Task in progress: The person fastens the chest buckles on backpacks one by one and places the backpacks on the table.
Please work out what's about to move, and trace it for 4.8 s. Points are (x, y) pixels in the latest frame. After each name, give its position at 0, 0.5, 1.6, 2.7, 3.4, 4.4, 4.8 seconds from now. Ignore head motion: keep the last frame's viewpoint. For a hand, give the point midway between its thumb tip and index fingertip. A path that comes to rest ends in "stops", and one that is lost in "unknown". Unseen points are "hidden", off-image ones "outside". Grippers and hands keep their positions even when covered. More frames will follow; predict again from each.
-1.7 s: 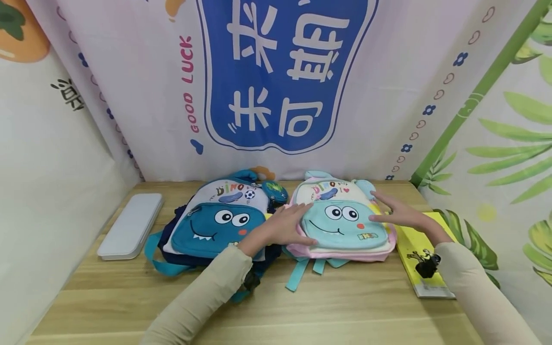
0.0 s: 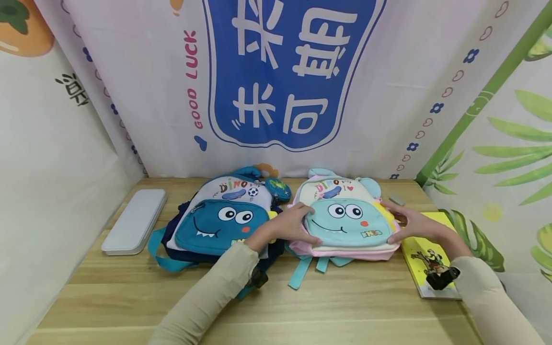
pink and mint dinosaur backpack: (342, 218) (344, 215) (357, 206) (345, 199) (337, 199) (320, 202) (316, 201)
left hand: (310, 225) (311, 225) (319, 226) (317, 226) (305, 177) (298, 157) (291, 157)
right hand: (376, 218) (378, 210) (387, 181) (341, 161) (324, 163) (310, 172) (318, 189)

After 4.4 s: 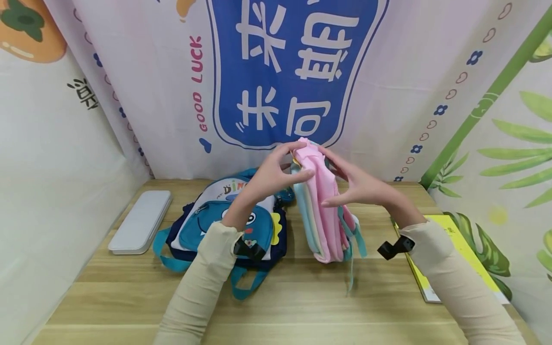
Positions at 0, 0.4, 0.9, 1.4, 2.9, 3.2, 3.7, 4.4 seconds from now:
pink and mint dinosaur backpack: (321, 202) (317, 202) (313, 203) (311, 204) (325, 211) (329, 214) (337, 216) (343, 220)
left hand: (300, 158) (293, 159) (284, 159) (279, 161) (287, 179) (289, 186) (295, 199) (298, 217)
right hand: (312, 173) (320, 190) (333, 213) (336, 231) (351, 233) (357, 232) (370, 234) (378, 234)

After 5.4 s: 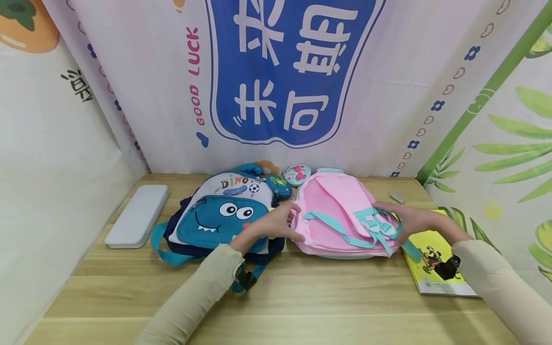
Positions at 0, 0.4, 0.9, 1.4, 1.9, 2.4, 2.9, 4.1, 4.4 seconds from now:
left hand: (296, 224) (295, 225) (295, 222) (315, 208) (344, 207) (357, 209) (360, 213) stops

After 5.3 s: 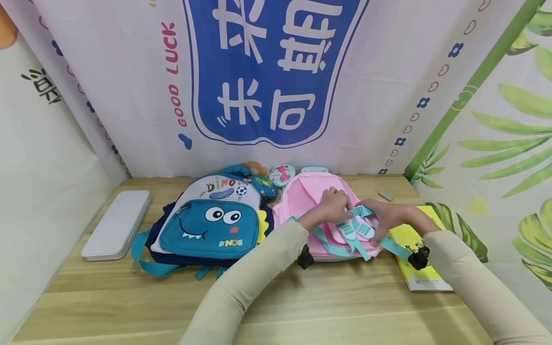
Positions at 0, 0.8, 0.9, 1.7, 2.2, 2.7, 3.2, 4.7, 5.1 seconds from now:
left hand: (345, 215) (340, 218) (340, 218) (339, 210) (332, 207) (330, 213) (329, 215) (323, 208) (324, 208)
right hand: (354, 224) (355, 222) (354, 223) (354, 223) (353, 225) (354, 225) (354, 225) (370, 215) (371, 208)

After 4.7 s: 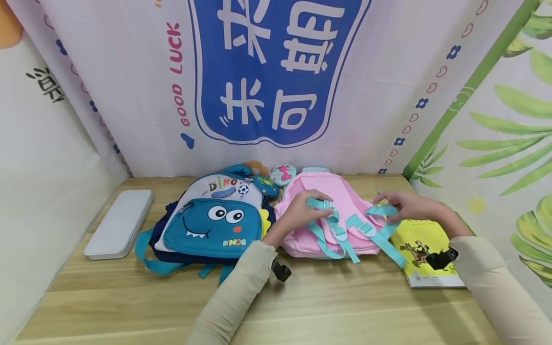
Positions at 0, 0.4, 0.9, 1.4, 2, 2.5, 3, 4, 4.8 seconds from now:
right hand: (371, 213) (372, 207) (368, 207) (353, 217) (337, 226) (337, 227) (342, 223) (339, 203) (336, 210)

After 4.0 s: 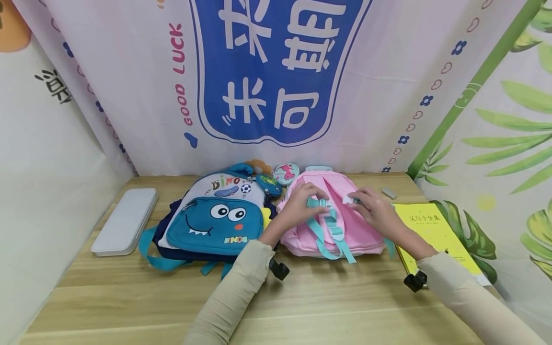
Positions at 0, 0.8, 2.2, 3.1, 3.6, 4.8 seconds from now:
left hand: (321, 205) (323, 204) (326, 209) (327, 212) (331, 214) (324, 212)
right hand: (341, 202) (338, 209) (336, 209) (335, 213) (337, 212) (332, 209)

